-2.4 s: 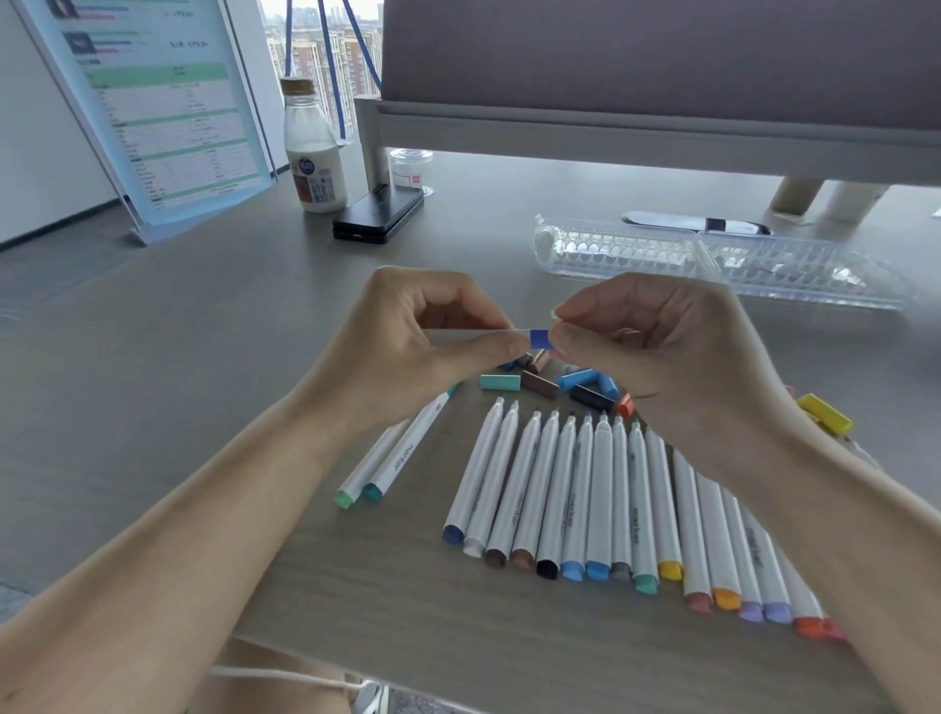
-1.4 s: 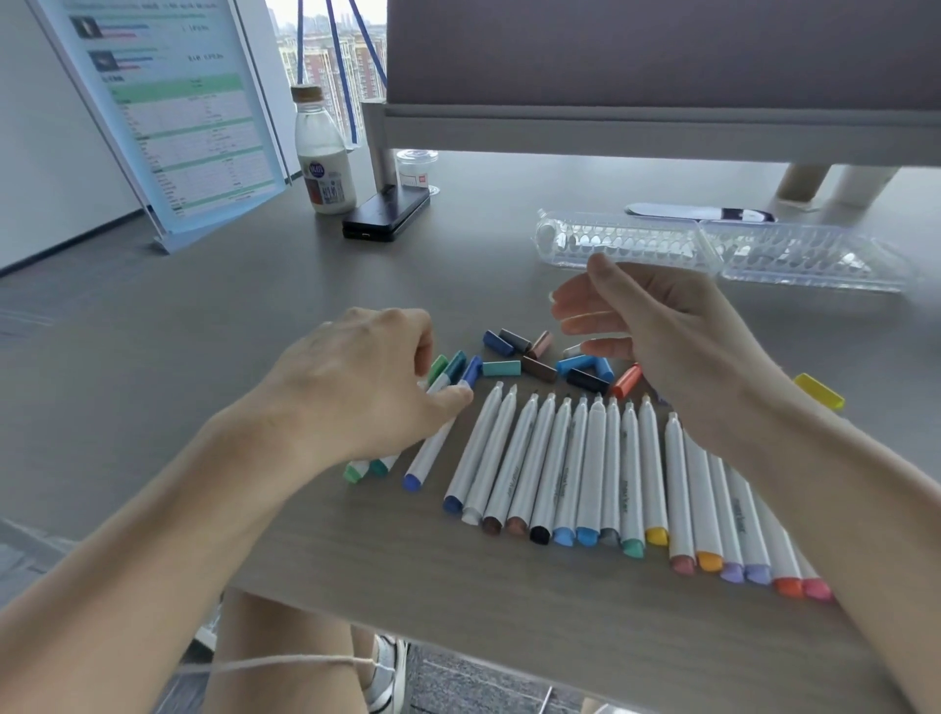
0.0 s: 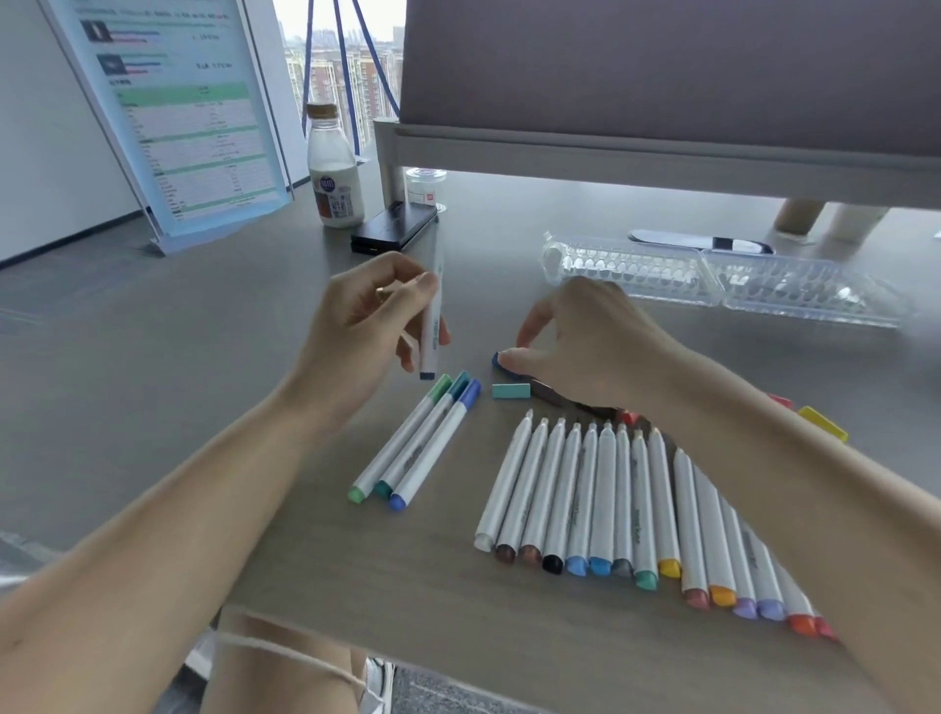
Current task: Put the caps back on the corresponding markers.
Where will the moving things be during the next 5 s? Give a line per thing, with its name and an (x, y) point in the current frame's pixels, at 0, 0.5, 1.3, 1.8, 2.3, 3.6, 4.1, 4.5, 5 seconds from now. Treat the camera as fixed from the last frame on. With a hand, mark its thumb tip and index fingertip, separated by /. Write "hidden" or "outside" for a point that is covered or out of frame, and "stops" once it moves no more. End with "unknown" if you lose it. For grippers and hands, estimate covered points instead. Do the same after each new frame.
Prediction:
navy blue marker: (432, 305) (420, 287) (466, 344) (468, 347) (450, 465) (434, 469) stops
navy blue cap: (503, 361) (496, 336) (547, 355) (547, 352) (500, 416) hidden (474, 401) stops
white marker: (504, 481) (504, 481) (504, 481) (504, 481) (504, 481) (491, 430) (477, 344) (436, 296) (442, 302)
white cap: (589, 376) (589, 376) (589, 376) (589, 376) (589, 376) (590, 359) (487, 436) (487, 436) (471, 422)
left hand: (423, 283)/(434, 310) (435, 286)/(439, 285) (471, 346)/(488, 333) (483, 347)/(491, 338) (473, 439)/(431, 444) (519, 390)/(479, 419) (477, 323)/(468, 353) (431, 280)/(433, 307) (445, 296)/(442, 313)
right hand: (502, 353)/(520, 356) (496, 332)/(500, 334) (546, 361)/(536, 356) (548, 360)/(535, 355) (582, 307)/(560, 328) (614, 366)/(578, 365) (612, 363)/(578, 350) (477, 459)/(465, 424) (481, 422)/(479, 420)

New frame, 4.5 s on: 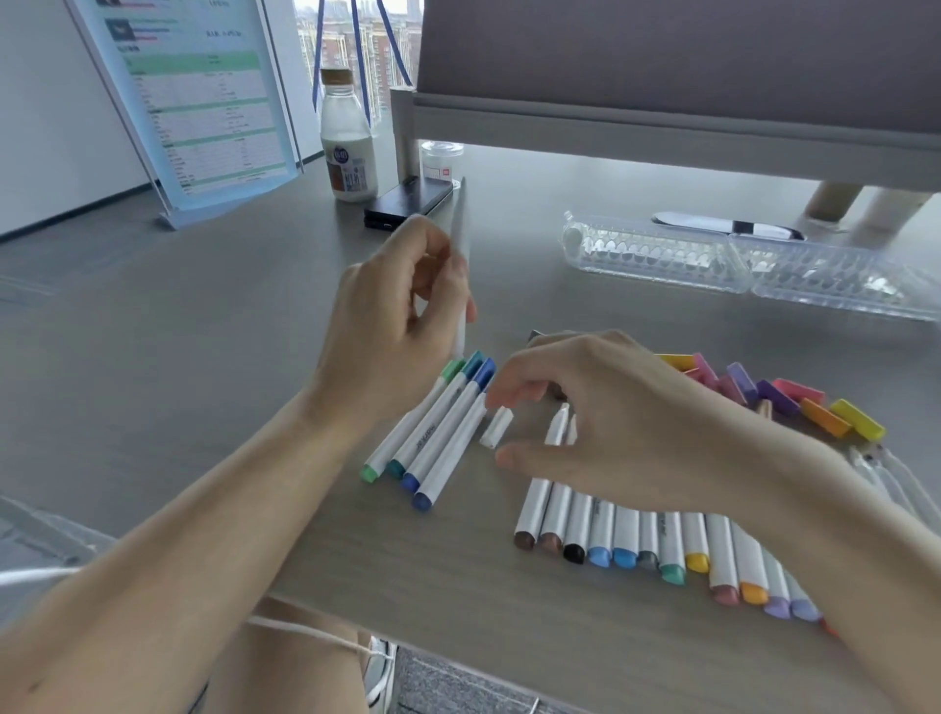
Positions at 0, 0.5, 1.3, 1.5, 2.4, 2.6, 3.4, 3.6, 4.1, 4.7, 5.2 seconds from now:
white marker: (459, 269) (463, 277) (480, 291) (475, 282) (501, 416) (495, 459) (474, 457) stops
white cap: (497, 427) (492, 404) (592, 292) (622, 268) (545, 379) (526, 404) hidden hidden hidden hidden (505, 387)
dark brown marker: (541, 480) (541, 480) (541, 480) (541, 480) (541, 480) (541, 480) (536, 475) (532, 471) (523, 469) (554, 393) (528, 299)
left hand: (452, 254)/(453, 282) (467, 270)/(463, 289) (483, 289)/(494, 277) (473, 282)/(482, 273) (531, 390)/(486, 402) (516, 429)/(459, 430) (555, 430)/(511, 435) (556, 433)/(509, 434) (549, 436)/(496, 438) (578, 359)/(531, 396) (531, 282)/(523, 321)
right hand: (497, 442)/(484, 405) (502, 404)/(499, 403) (594, 302)/(587, 282) (621, 276)/(622, 254) (608, 281)/(582, 282) (633, 267)/(602, 283) (579, 369)/(545, 384) (583, 369)/(547, 381) (633, 335)/(581, 334) (680, 292)/(634, 329) (632, 314)/(618, 336)

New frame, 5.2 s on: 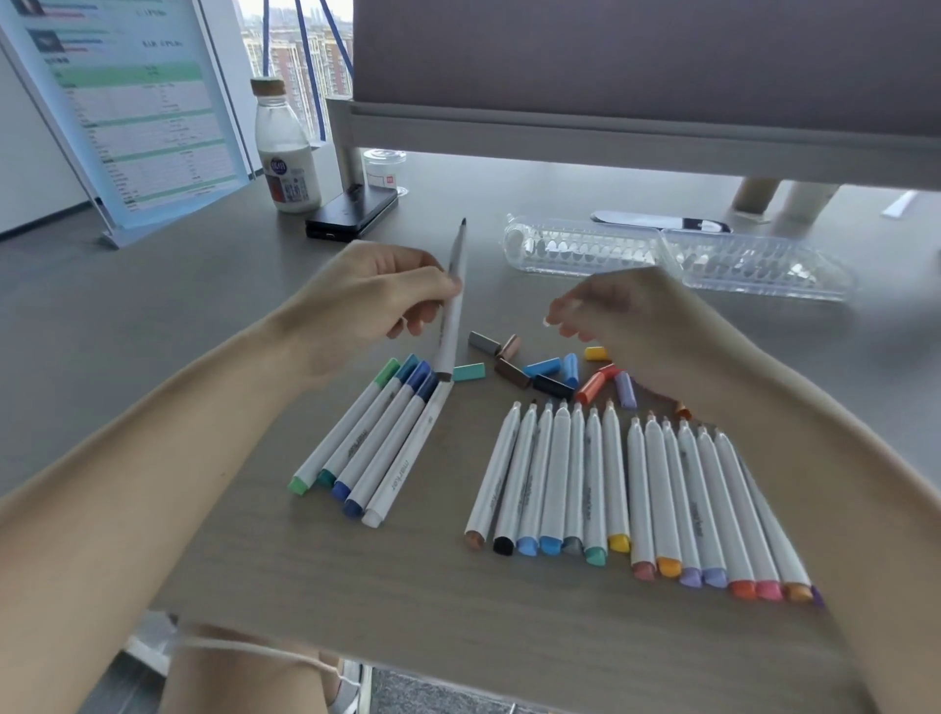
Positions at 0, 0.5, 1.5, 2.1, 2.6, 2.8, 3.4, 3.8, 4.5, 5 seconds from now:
dark brown marker: (451, 302) (444, 288) (432, 295) (440, 317) (448, 319) (435, 382) (425, 463) stops
dark brown cap: (512, 372) (502, 367) (532, 316) (510, 330) (515, 313) (497, 330) (459, 389) hidden hidden hidden
light brown marker: (494, 476) (494, 476) (494, 476) (494, 476) (494, 476) (494, 476) (494, 476) (488, 477) (457, 426) (439, 320)
light brown cap: (509, 347) (509, 347) (509, 347) (509, 347) (509, 347) (509, 347) (509, 347) (511, 354) (515, 366) (503, 373)
left hand: (456, 285)/(451, 323) (442, 275)/(448, 302) (434, 300)/(449, 294) (452, 327)/(461, 319) (460, 314)/(454, 319) (468, 358)/(425, 374) (447, 418)/(419, 426) (504, 424)/(454, 427) (500, 392)/(450, 405) (445, 290)/(453, 318)
right hand: (557, 310)/(547, 332) (499, 370)/(502, 371) (531, 326)/(523, 317) (511, 344)/(495, 330) (514, 320)/(496, 307) (507, 322)/(486, 311) (541, 306)/(509, 315) (525, 348)/(490, 356) (520, 355)/(510, 357) (499, 366)/(502, 367)

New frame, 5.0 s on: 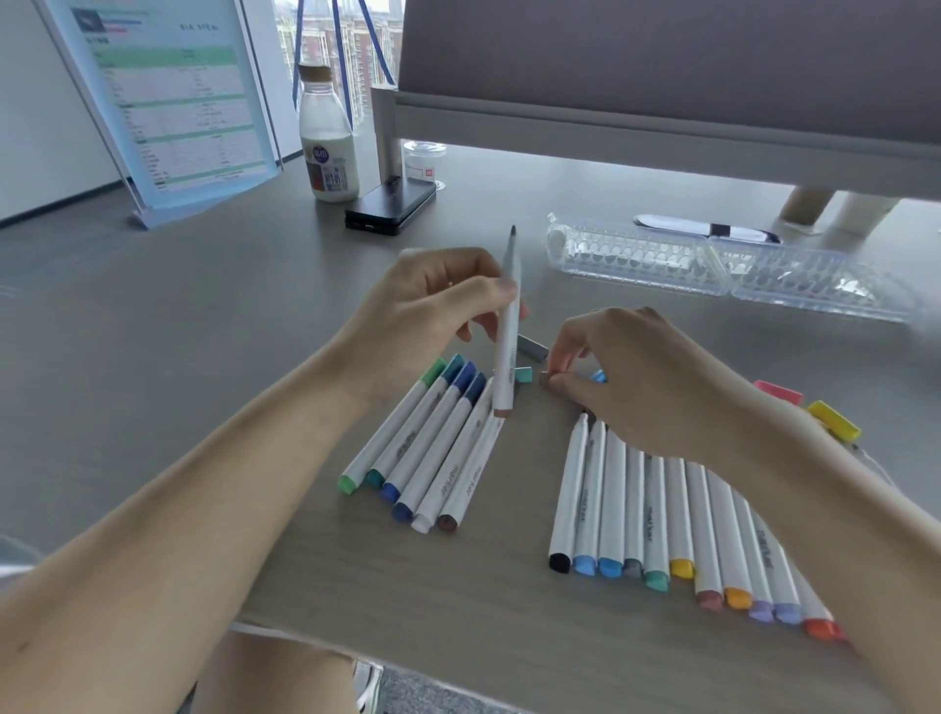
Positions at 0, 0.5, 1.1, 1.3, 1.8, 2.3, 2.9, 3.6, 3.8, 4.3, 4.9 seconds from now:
light brown marker: (509, 324) (500, 319) (496, 326) (497, 326) (515, 357) (512, 477) (492, 513) stops
light brown cap: (548, 378) (606, 293) (564, 321) (562, 319) (576, 306) (538, 406) (531, 405) (523, 403) stops
black marker: (569, 493) (569, 493) (569, 493) (569, 493) (569, 493) (569, 493) (568, 492) (544, 407) (521, 312) (504, 329) (516, 333)
black cap: (608, 400) (608, 400) (608, 400) (608, 400) (608, 400) (608, 400) (604, 395) (600, 364) (598, 349) (602, 345) (585, 343)
left hand: (505, 291)/(510, 321) (519, 322)/(524, 317) (521, 333)/(526, 327) (524, 333)/(523, 333) (538, 329)/(537, 346) (544, 433)/(482, 436) (595, 431)/(542, 437) (576, 359)/(525, 391) (529, 275)/(517, 305) (519, 333)/(525, 330) (541, 341)/(545, 336)
right hand: (548, 372)/(550, 373) (623, 297)/(615, 283) (584, 322)/(574, 317) (582, 322)/(572, 317) (619, 285)/(587, 286) (619, 393)/(625, 395) (615, 384)/(615, 397) (603, 364)/(607, 368) (603, 351)/(603, 350) (608, 353)/(588, 347) (581, 354)/(573, 347)

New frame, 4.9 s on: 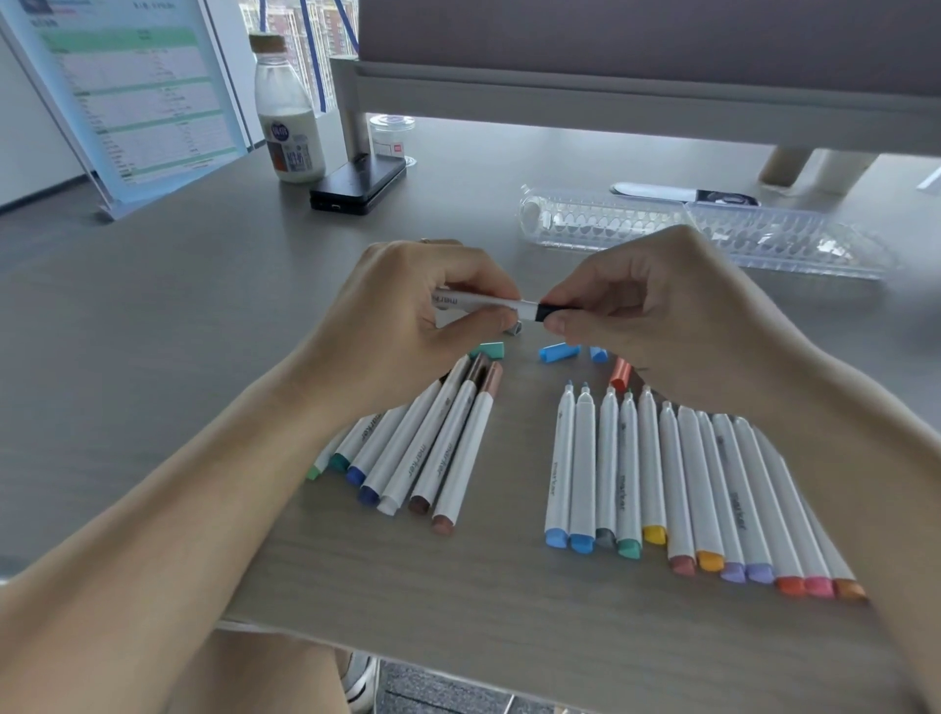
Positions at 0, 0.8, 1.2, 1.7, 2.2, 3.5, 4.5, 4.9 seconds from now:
black marker: (478, 303) (513, 462) (497, 465) (488, 479) stops
black cap: (553, 312) (540, 386) (513, 380) hidden hidden (509, 381) stops
light blue marker: (562, 465) (562, 465) (562, 465) (552, 463) (533, 465) (522, 311) (534, 320) (536, 325)
light blue cap: (598, 353) (598, 353) (598, 353) (585, 346) (583, 348) (630, 341) (609, 338) (605, 344)
left hand: (507, 312)/(512, 307) (543, 406)/(491, 410) (526, 398)/(470, 406) (571, 407)/(515, 414) (547, 416)/(501, 419) (525, 320)/(534, 316) (543, 338)/(556, 323) (543, 342)/(555, 329)
right hand: (550, 324)/(540, 317) (609, 279)/(572, 288) (623, 335)/(579, 335) (596, 334)/(587, 336) (588, 346)/(584, 341) (640, 350)/(633, 343) (614, 350)/(603, 336) (608, 355)/(597, 342)

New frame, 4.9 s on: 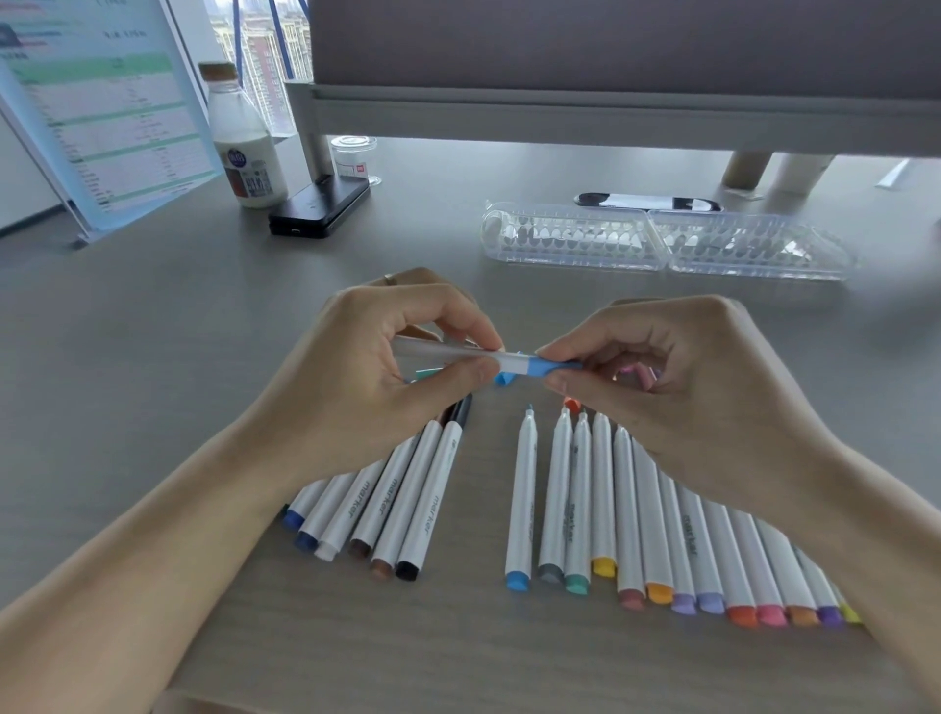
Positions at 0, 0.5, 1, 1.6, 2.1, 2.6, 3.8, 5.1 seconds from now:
light blue marker: (468, 356) (465, 349) (451, 445) (470, 507) (444, 510) stops
light blue cap: (553, 367) (556, 347) (531, 370) (484, 412) (481, 399) stops
cyan blue marker: (523, 499) (523, 499) (523, 499) (523, 499) (523, 499) (509, 500) (433, 325) (441, 341)
cyan blue cap: (504, 378) (504, 378) (504, 378) (504, 378) (504, 378) (504, 378) (509, 369) (525, 352)
left hand: (487, 369)/(496, 355) (484, 352)/(496, 349) (501, 405)/(452, 422) (494, 447)/(443, 464) (515, 419)/(455, 444) (531, 439)/(472, 456) (434, 304)/(446, 321) (465, 350)/(469, 331)
right hand: (551, 380)/(538, 368) (560, 359)/(542, 339) (547, 362)/(529, 348) (574, 332)/(554, 343) (585, 326)/(552, 342) (586, 327)/(555, 347) (509, 367)/(493, 355) (529, 359)/(524, 350)

